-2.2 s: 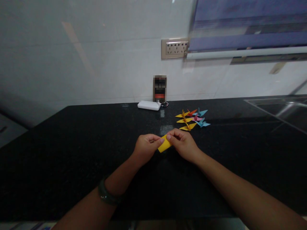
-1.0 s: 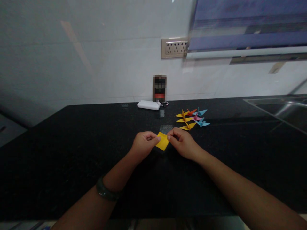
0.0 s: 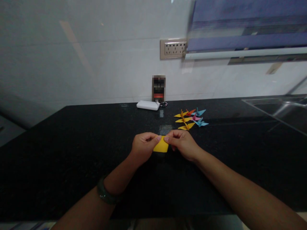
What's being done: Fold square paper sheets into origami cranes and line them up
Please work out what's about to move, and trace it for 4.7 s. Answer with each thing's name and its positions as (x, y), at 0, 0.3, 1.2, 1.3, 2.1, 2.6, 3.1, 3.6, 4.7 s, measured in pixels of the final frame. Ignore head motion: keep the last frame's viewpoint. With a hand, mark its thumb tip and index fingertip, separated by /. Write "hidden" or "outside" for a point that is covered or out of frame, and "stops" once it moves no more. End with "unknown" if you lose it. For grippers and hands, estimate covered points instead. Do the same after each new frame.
left hand: (161, 138)/(161, 140) (161, 137)/(161, 140) (163, 140)/(164, 146) (161, 138)/(162, 143) (160, 134)/(162, 138) (160, 134)/(165, 138) (161, 135)/(166, 139) (162, 137)/(163, 134) (161, 138)/(163, 140)
right hand: (164, 138)/(166, 141) (165, 134)/(168, 141) (164, 137)/(164, 141) (164, 137)/(164, 141) (163, 139)/(166, 143) (165, 135)/(164, 143) (165, 134)/(164, 143) (163, 136)/(162, 145) (169, 140)/(160, 137)

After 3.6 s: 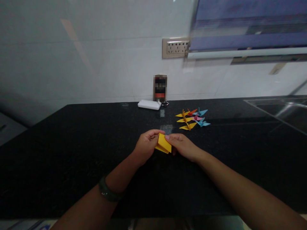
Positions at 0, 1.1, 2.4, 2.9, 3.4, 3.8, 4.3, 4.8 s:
yellow origami paper: (164, 144) (161, 146) (160, 148) (160, 149) (160, 150) (160, 150) (162, 150) (156, 139)
left hand: (163, 136)/(165, 133) (162, 137)/(165, 139) (163, 138)/(161, 141) (163, 138)/(161, 141) (164, 140)/(163, 142) (164, 140)/(163, 143) (163, 142)/(163, 143) (156, 132)/(155, 134)
right hand: (164, 136)/(163, 144) (170, 139)/(161, 136) (164, 141)/(163, 144) (164, 141)/(164, 144) (165, 143)/(166, 146) (164, 143)/(166, 147) (166, 143)/(165, 147) (174, 131)/(174, 133)

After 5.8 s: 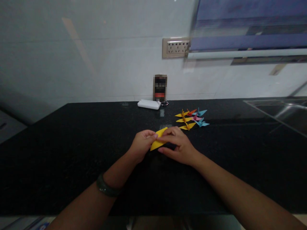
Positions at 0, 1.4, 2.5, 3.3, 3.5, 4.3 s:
yellow origami paper: (158, 138) (159, 143) (161, 146) (162, 144) (162, 145) (162, 149)
left hand: (160, 135)/(157, 136) (160, 136)/(161, 137) (164, 138)/(163, 139) (163, 137)/(164, 139) (164, 140)/(164, 140) (164, 140)/(163, 143)
right hand: (162, 145)/(160, 137) (169, 141)/(161, 140) (163, 141)/(166, 144) (163, 138)/(167, 142) (163, 139)/(167, 143) (165, 142)/(165, 145)

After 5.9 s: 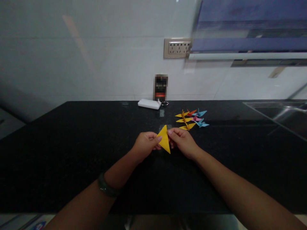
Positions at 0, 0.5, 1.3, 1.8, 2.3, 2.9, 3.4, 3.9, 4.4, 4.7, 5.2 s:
yellow origami paper: (164, 139) (163, 136) (163, 136) (167, 141) (166, 141) (164, 138) (163, 146) (166, 140) (164, 133) (163, 132) (164, 130)
right hand: (167, 132)/(167, 138) (165, 136)/(164, 138) (165, 137)/(166, 137) (168, 141)/(167, 141) (167, 135)/(165, 132) (162, 138)/(166, 139) (160, 146)/(168, 147) (164, 138)/(168, 139) (164, 136)/(169, 137) (165, 134)/(166, 135) (166, 134)/(171, 137)

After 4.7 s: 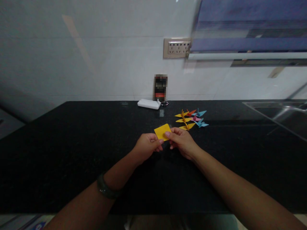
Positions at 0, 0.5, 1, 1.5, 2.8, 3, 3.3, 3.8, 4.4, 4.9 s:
yellow origami paper: (163, 132) (164, 130) (169, 136) (164, 131) (162, 138) (162, 140) stops
left hand: (164, 141)/(161, 145) (164, 139)/(161, 144) (167, 145)/(165, 151) (165, 139)/(163, 145) (163, 135)/(164, 137) stops
right hand: (165, 134)/(166, 135) (166, 134)/(170, 137) (162, 140)/(164, 138) (166, 133)/(168, 136) (167, 134)/(166, 134) (167, 134)/(166, 135) (165, 138)/(160, 134) (167, 142)/(159, 139) (166, 143)/(159, 142) (161, 140)/(165, 144)

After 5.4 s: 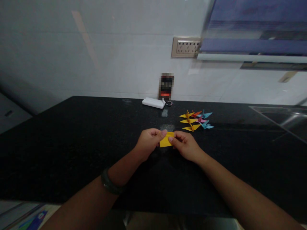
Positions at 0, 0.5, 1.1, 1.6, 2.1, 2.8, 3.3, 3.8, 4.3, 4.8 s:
yellow origami paper: (167, 139) (171, 137) (163, 134) (166, 134) (167, 134) (167, 134) (169, 136) (169, 135) stops
left hand: (168, 133)/(166, 137) (169, 136)/(171, 141) (162, 131)/(165, 134) (168, 137)/(171, 135) (170, 138)/(171, 141) (171, 139)/(172, 141) (172, 141)/(174, 146) (170, 138)/(169, 145) (166, 134)/(164, 135) (165, 133)/(165, 129)
right hand: (169, 139)/(171, 144) (173, 132)/(173, 138) (169, 142)/(166, 135) (172, 134)/(170, 135) (172, 133)/(172, 136) (168, 137)/(171, 129) (171, 131)/(171, 140) (173, 130)/(180, 141) (170, 136)/(172, 136) (172, 137)/(169, 134)

